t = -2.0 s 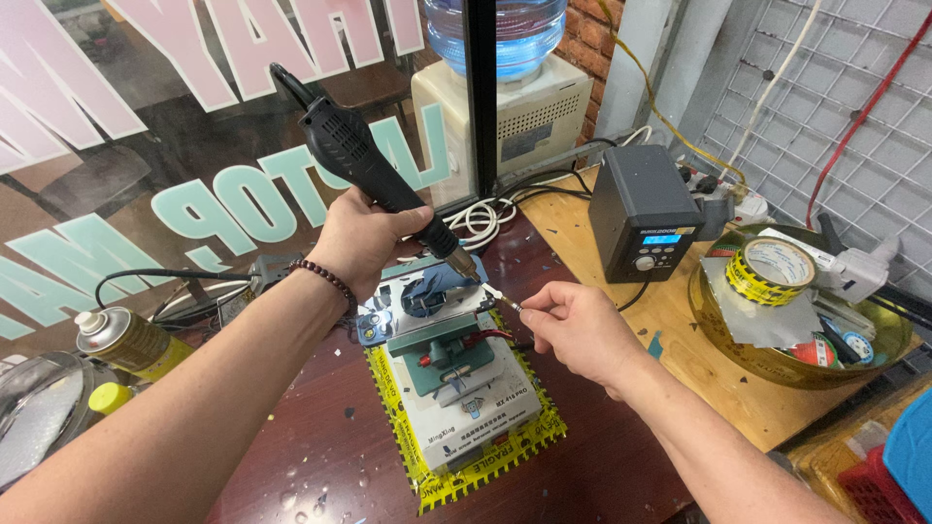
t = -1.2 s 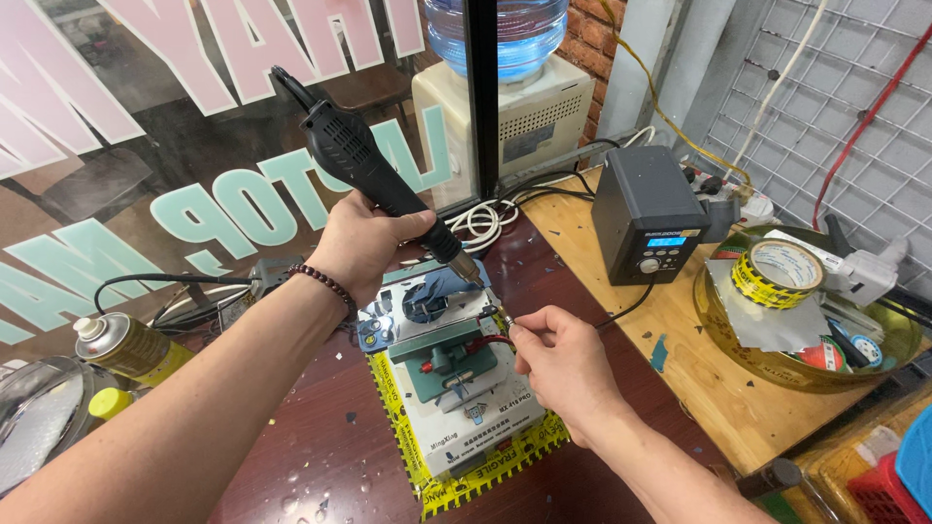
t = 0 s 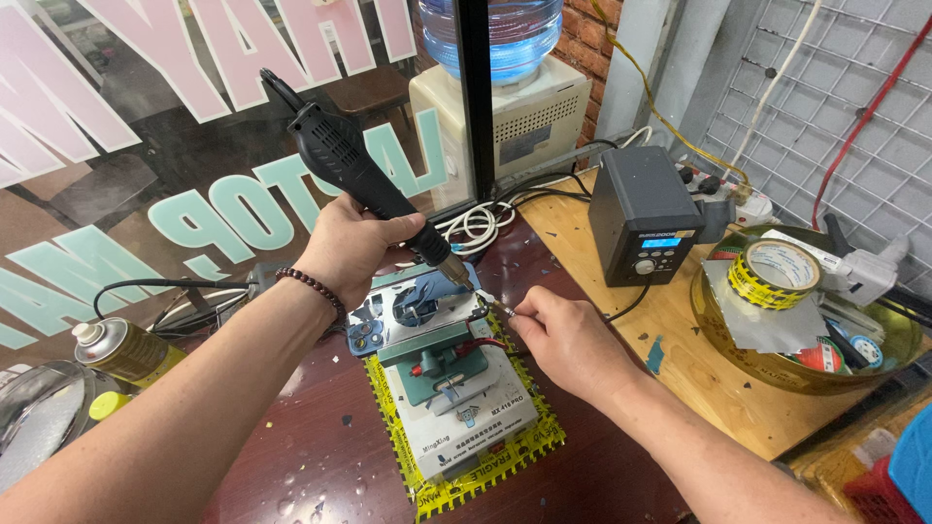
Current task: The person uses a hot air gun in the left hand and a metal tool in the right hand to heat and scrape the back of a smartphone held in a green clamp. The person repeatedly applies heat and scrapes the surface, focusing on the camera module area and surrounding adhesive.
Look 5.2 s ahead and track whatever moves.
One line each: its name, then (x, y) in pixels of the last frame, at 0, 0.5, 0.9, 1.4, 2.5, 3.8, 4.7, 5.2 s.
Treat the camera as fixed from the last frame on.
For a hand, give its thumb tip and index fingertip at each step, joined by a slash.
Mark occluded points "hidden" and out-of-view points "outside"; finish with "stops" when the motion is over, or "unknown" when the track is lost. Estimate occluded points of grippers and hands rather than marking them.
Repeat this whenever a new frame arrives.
black hot air gun: (364, 182) (357, 178) (361, 169) (363, 171) (368, 172) (355, 183) (339, 199) (307, 204)
thin metal scraper tool: (502, 307) (504, 303) (502, 306) (504, 309) (508, 302) (516, 292) (503, 291) (510, 282)
left hand: (416, 219)/(401, 206) (414, 215)/(392, 207) (419, 205)/(400, 190) (418, 208)/(401, 196) (420, 209)/(405, 198) (408, 219)/(391, 209) (398, 227)/(378, 217) (371, 222)/(353, 217)
right hand: (516, 320)/(524, 323) (515, 312)/(524, 315) (512, 314)/(513, 320) (518, 321)/(521, 344) (522, 317)/(515, 329) (543, 298)/(535, 288) (523, 295)/(514, 298) (524, 288)/(516, 286)

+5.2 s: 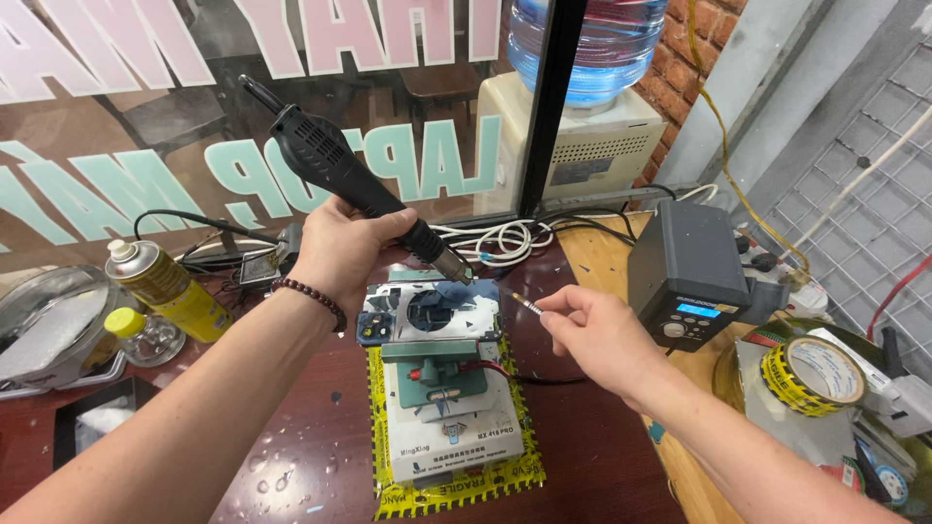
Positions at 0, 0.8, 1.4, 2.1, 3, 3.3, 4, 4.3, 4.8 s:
black hot air gun: (354, 180) (344, 183) (349, 189) (337, 192) (344, 183) (334, 180) (356, 179) stops
thin metal scraper tool: (532, 307) (507, 323) (498, 322) (502, 320) (499, 322) stops
left hand: (410, 214)/(395, 204) (401, 216)/(379, 207) (407, 224)/(388, 215) (393, 227)/(376, 217) (400, 223)/(381, 213) (389, 219)/(374, 209) (406, 221)/(390, 211) (412, 219)/(393, 207) (408, 224)/(394, 215)
right hand: (544, 317)/(536, 313) (521, 333)/(527, 336) (516, 329)/(514, 338) (521, 331)/(519, 334) (514, 332)/(513, 335) (519, 334)/(521, 336) stops

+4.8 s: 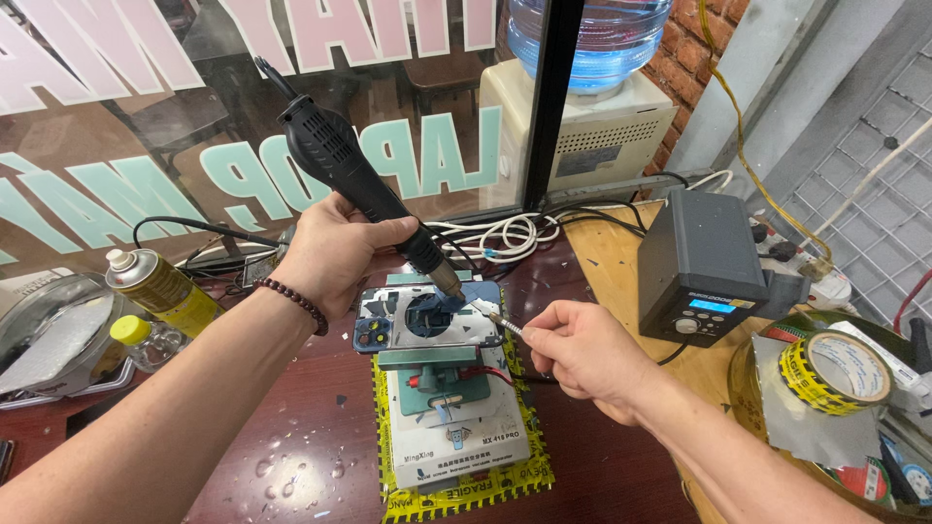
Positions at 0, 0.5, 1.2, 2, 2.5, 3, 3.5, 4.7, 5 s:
black hot air gun: (358, 180) (354, 186) (347, 185) (350, 184) (354, 182) (343, 182) (344, 182) (319, 175) (355, 175)
left hand: (407, 224)/(393, 214) (404, 227)/(392, 215) (400, 227)/(385, 212) (399, 228)/(388, 216) (406, 223)/(392, 213) (394, 224)/(380, 211) (397, 225)/(385, 215) (380, 212)/(359, 200) (408, 216)/(392, 204)
right hand: (529, 333)/(529, 339) (535, 325)/(539, 330) (528, 334)/(531, 344) (527, 327)/(532, 333) (524, 320)/(538, 337) (528, 338)/(536, 362) (518, 323)/(533, 353) (509, 321)/(515, 325) (507, 331)/(520, 336)

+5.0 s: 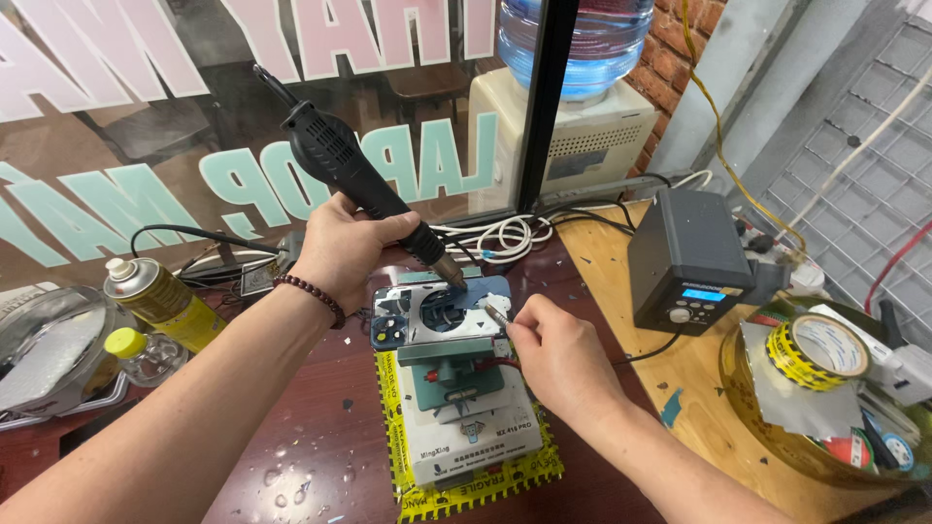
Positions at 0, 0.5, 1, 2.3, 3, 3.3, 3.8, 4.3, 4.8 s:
black hot air gun: (360, 179) (372, 181) (335, 190) (351, 180) (336, 173) (346, 177) (348, 175) (324, 176) (302, 173)
thin metal scraper tool: (499, 319) (520, 317) (491, 313) (504, 310) (502, 307) (501, 310) (499, 303) (471, 298) (483, 323)
left hand: (412, 218)/(395, 207) (421, 217)/(405, 208) (385, 228)/(374, 216) (405, 215)/(390, 205) (388, 212)/(378, 203) (399, 215)/(385, 206) (398, 212)/(382, 201) (377, 215)/(363, 207) (361, 208)/(348, 199)
right hand: (512, 327)/(524, 332) (535, 324)/(536, 334) (499, 324)/(510, 327) (517, 312)/(528, 312) (514, 313)/(525, 318) (513, 316)/(517, 328) (512, 308)/(525, 317) (485, 315)/(497, 310) (505, 344)/(507, 334)

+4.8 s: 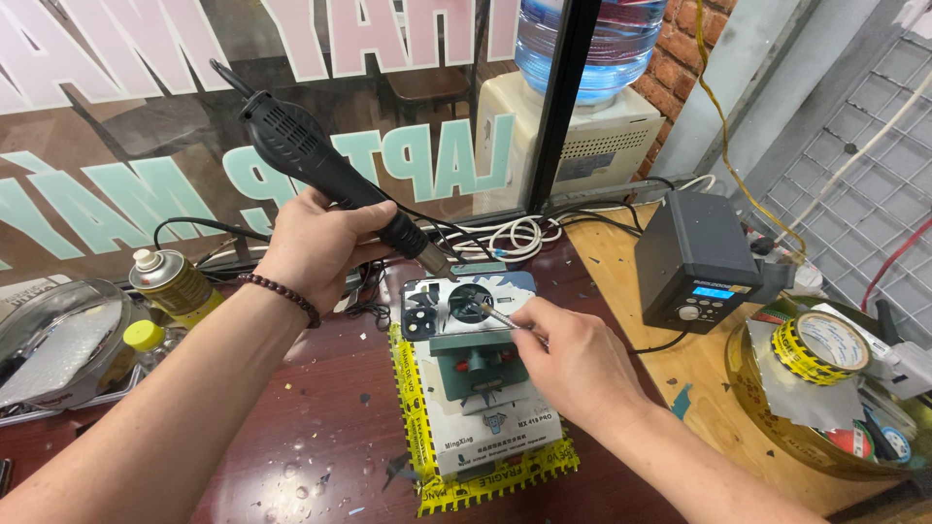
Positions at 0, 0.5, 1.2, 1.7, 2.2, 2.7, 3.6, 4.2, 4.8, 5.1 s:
black hot air gun: (331, 169) (397, 184) (366, 172) (384, 167) (387, 171) (378, 174) (373, 173) (373, 171) (377, 170) (361, 183)
thin metal scraper tool: (502, 319) (531, 322) (538, 322) (537, 314) (527, 306) (520, 306) (517, 305) (515, 306) (521, 295) (508, 306)
left hand: (387, 204)/(373, 195) (448, 220)/(431, 213) (411, 206)/(400, 202) (434, 203)/(416, 196) (436, 209)/(422, 203) (426, 204)/(411, 199) (422, 206)/(407, 198) (421, 204)/(409, 197) (428, 197)/(411, 195) (410, 210)/(399, 206)
right hand: (525, 339)/(525, 330) (552, 336)/(549, 329) (556, 340)/(554, 333) (555, 326)/(553, 325) (548, 319)/(542, 323) (541, 319)/(537, 320) (532, 320)/(527, 316) (532, 319)/(530, 318) (536, 307)/(528, 309) (525, 320)/(522, 319)

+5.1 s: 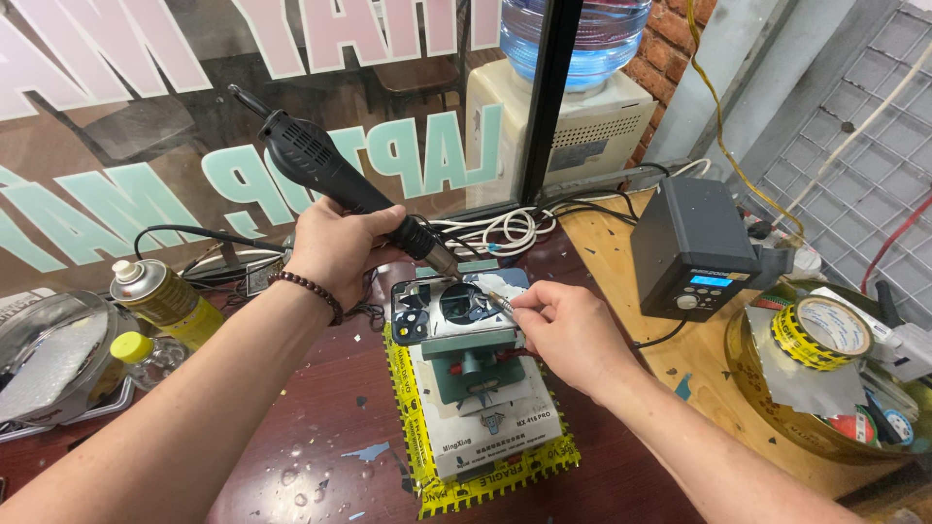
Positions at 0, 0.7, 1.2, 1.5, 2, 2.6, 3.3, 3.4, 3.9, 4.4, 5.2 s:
black hot air gun: (345, 182) (348, 182) (351, 186) (346, 176) (396, 180) (400, 185) (402, 183) (401, 179) (395, 184) (408, 189) (394, 185)
thin metal scraper tool: (502, 301) (501, 294) (497, 297) (522, 284) (533, 320) (535, 323) (528, 315) (535, 315) (544, 321) (538, 314) (528, 315)
left hand: (398, 208)/(386, 203) (401, 207)/(390, 200) (402, 211)/(392, 207) (403, 200)/(395, 204) (446, 212)/(427, 203) (453, 214)/(433, 208) (452, 210)/(434, 203) (452, 208)/(435, 201) (447, 212)/(428, 206) (459, 219)/(442, 211) (444, 213)/(428, 207)
right hand: (520, 315)/(517, 315) (516, 303)/(509, 307) (509, 306)/(510, 305) (532, 289)/(522, 291) (544, 338)/(543, 339) (547, 327)/(540, 328) (539, 324)/(533, 328) (548, 315)/(542, 320) (553, 340)/(551, 338) (546, 331)/(544, 330) (536, 325)/(538, 328)

